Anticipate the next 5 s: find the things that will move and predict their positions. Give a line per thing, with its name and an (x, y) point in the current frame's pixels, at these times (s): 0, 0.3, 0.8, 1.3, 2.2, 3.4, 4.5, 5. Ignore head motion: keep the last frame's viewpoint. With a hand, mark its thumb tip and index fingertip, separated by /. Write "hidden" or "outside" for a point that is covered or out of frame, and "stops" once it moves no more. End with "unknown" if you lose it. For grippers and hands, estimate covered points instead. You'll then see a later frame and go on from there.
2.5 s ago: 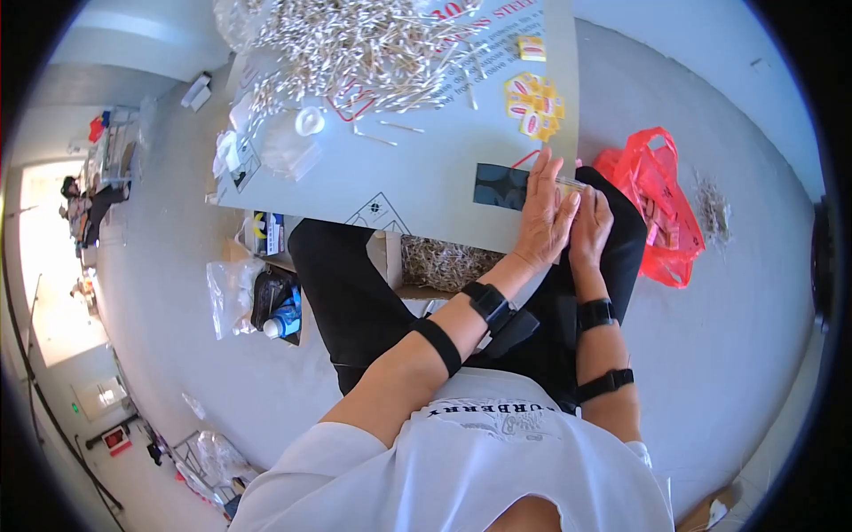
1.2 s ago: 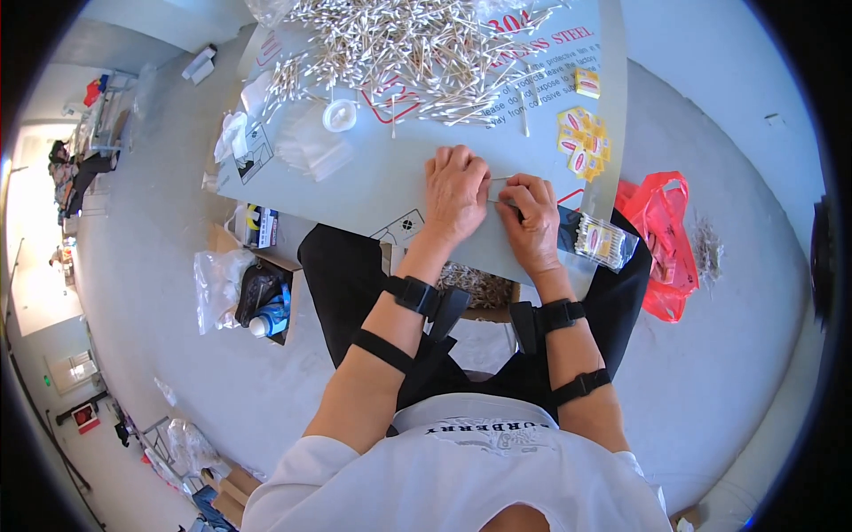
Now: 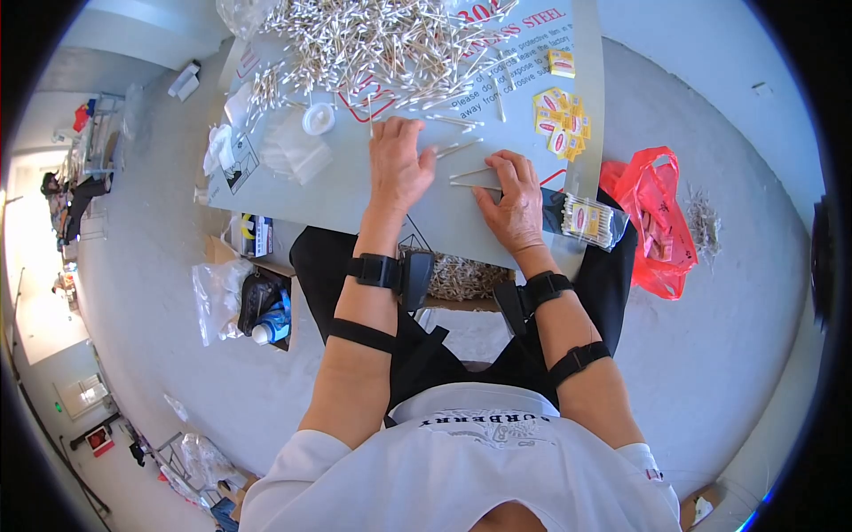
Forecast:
left hand: (428, 145)/(424, 135) (468, 167)/(471, 155) (473, 170)/(473, 166) (432, 116)/(427, 103) (422, 127)/(421, 123) (446, 156)/(442, 156) (418, 121)/(400, 125) (430, 236)/(425, 232)

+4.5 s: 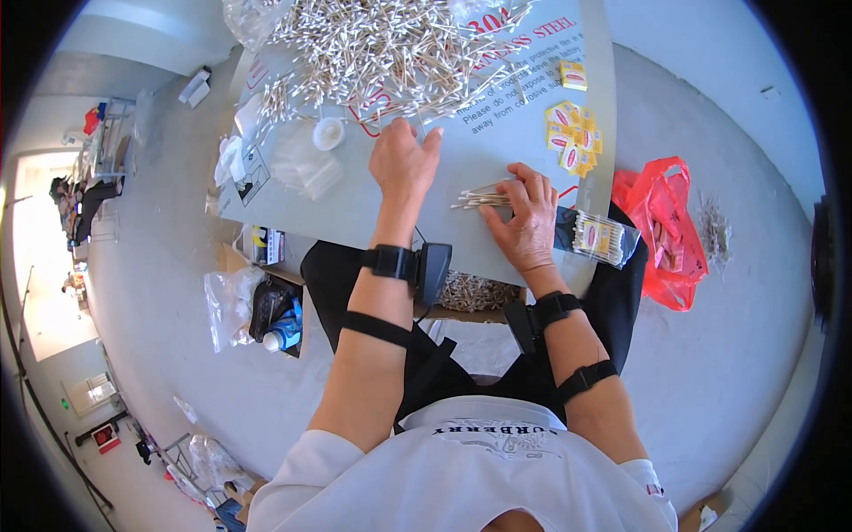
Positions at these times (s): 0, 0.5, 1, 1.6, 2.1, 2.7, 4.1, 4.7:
small bunch of cotton swabs: (483, 197) (484, 196) (482, 198) (481, 197) (483, 198) (483, 198) (497, 209) (499, 204)
left hand: (429, 134)/(411, 139) (441, 252)/(436, 248) (397, 132)/(398, 124) (435, 122)/(432, 104) (443, 124)/(438, 118) (451, 147)/(445, 147) (462, 174)/(448, 142) (450, 159)/(455, 134)
right hand: (490, 211)/(503, 192) (491, 209)/(503, 192) (489, 211)/(501, 196) (489, 212)/(500, 197) (489, 211)/(502, 196) (489, 210)/(501, 195) (543, 189)/(539, 168) (548, 174)/(537, 154)

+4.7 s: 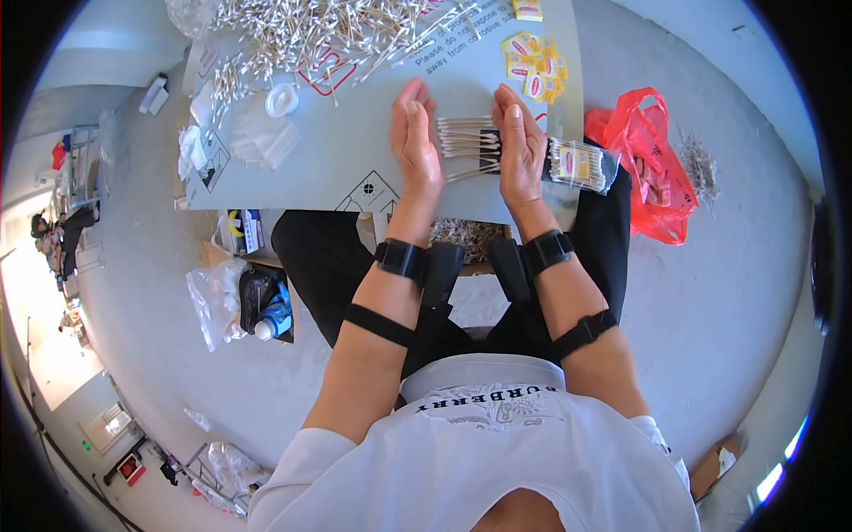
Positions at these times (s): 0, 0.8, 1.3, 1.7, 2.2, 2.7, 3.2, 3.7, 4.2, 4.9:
small bunch of cotton swabs: (467, 142) (473, 143) (481, 129) (472, 138) (490, 146) (489, 147) (499, 150) (504, 151) (532, 154) (544, 157)
left hand: (407, 101)/(412, 80) (455, 159)/(458, 137) (498, 161)/(468, 98) (468, 128)/(436, 87) (422, 112)/(431, 91) (438, 102)/(450, 85) (490, 134)/(474, 99) unknown
right hand: (515, 105)/(501, 89) (524, 118)/(510, 104) (530, 120)/(512, 106) (525, 124)/(513, 104) (544, 125)/(533, 104) (538, 124)/(527, 105) (527, 141)/(530, 112) (518, 172)/(512, 136) unknown

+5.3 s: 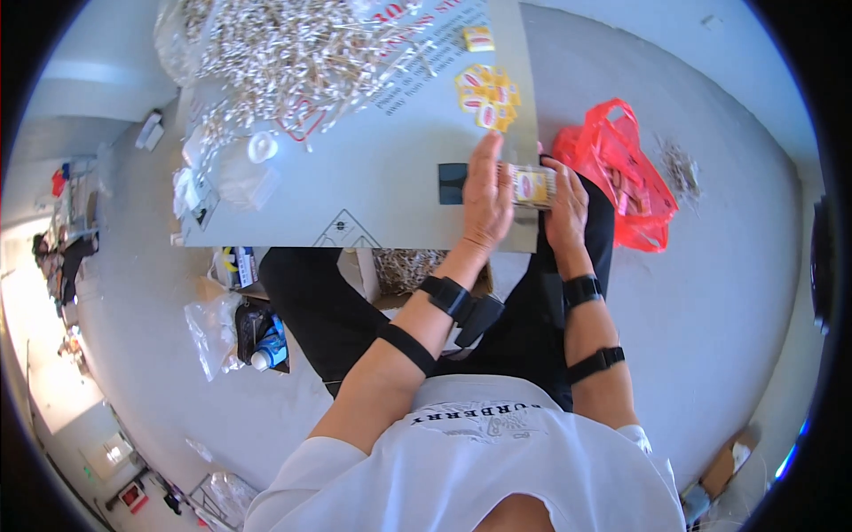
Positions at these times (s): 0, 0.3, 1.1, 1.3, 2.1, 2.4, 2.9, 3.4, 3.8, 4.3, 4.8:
small bunch of cotton swabs: hidden hidden hidden (391, 171) (397, 183) (396, 183) (404, 182) (403, 181) (410, 148) (422, 177) (428, 174)
left hand: (509, 168)/(498, 135) (542, 172)/(531, 144) (394, 169)/(370, 139) (352, 157)/(328, 139) (366, 131)/(368, 124) (373, 121)/(375, 119) (388, 204)/(386, 200) (358, 153)/(353, 152) (402, 152)/(394, 136) (408, 166)/(403, 153) (404, 161)/(400, 153)
right hand: (561, 166)/(543, 161) (564, 168)/(546, 165) (437, 176)/(432, 150) (412, 165)/(411, 130) (416, 184)/(419, 176) (415, 184)/(419, 177) (421, 180)/(421, 175) (426, 177)/(424, 173) (429, 176)/(426, 127) (429, 188)/(423, 164) (428, 185)/(430, 153)

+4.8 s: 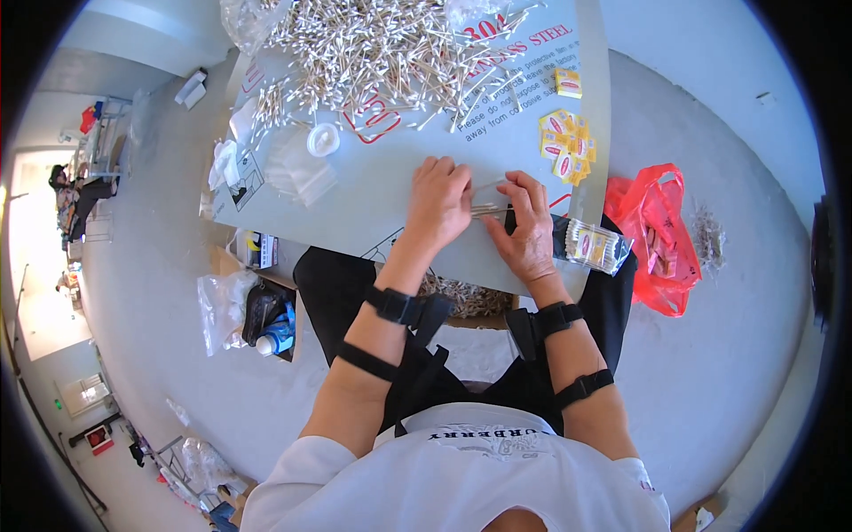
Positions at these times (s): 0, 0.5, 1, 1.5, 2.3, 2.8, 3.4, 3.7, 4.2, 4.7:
small bunch of cotton swabs: (487, 207) (467, 210) (469, 210) (470, 208) (479, 207) (471, 215) (475, 212) (476, 209) (469, 209) (469, 213)
left hand: (464, 188)/(462, 179) (453, 131)/(442, 127) (451, 147)/(442, 141) (452, 147)/(451, 143) (462, 186)/(460, 182) (438, 141)/(426, 136) (447, 166)/(437, 165) (437, 119)/(418, 124) (425, 153)/(423, 154) (445, 172)/(443, 155)
right hand: (486, 220)/(496, 189) (480, 221)/(490, 194) (480, 218)/(490, 192) (484, 217)/(494, 187) (482, 219)/(488, 184) (486, 268)/(485, 213) (474, 236)/(486, 181) stops

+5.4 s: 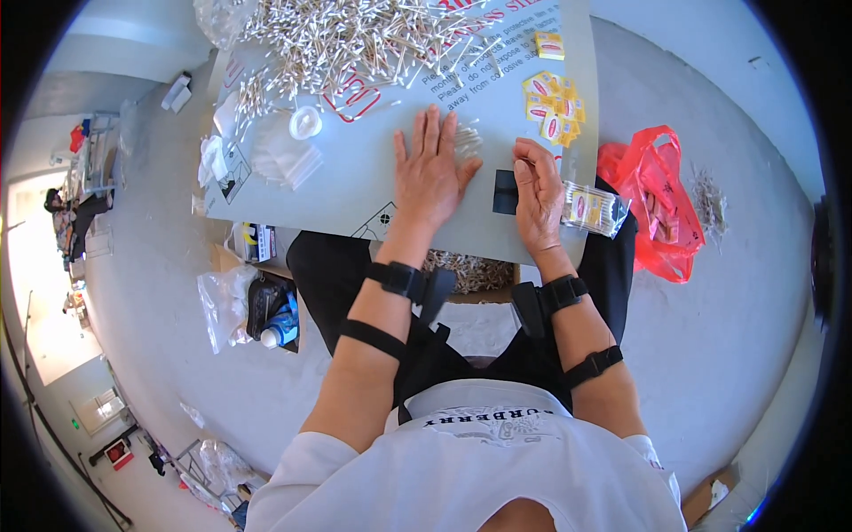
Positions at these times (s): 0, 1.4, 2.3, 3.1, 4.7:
small bunch of cotton swabs: (465, 144) (470, 169) (471, 177) (469, 178) (499, 173)
left hand: (476, 165)/(448, 116) (465, 213)/(463, 182) (461, 137)/(464, 136) (452, 201)/(448, 179) (473, 156)/(457, 123)
right hand: (516, 164)/(518, 149) (515, 159)/(513, 151) (502, 184)/(503, 179) (505, 153)/(504, 147) (548, 156)/(538, 133)

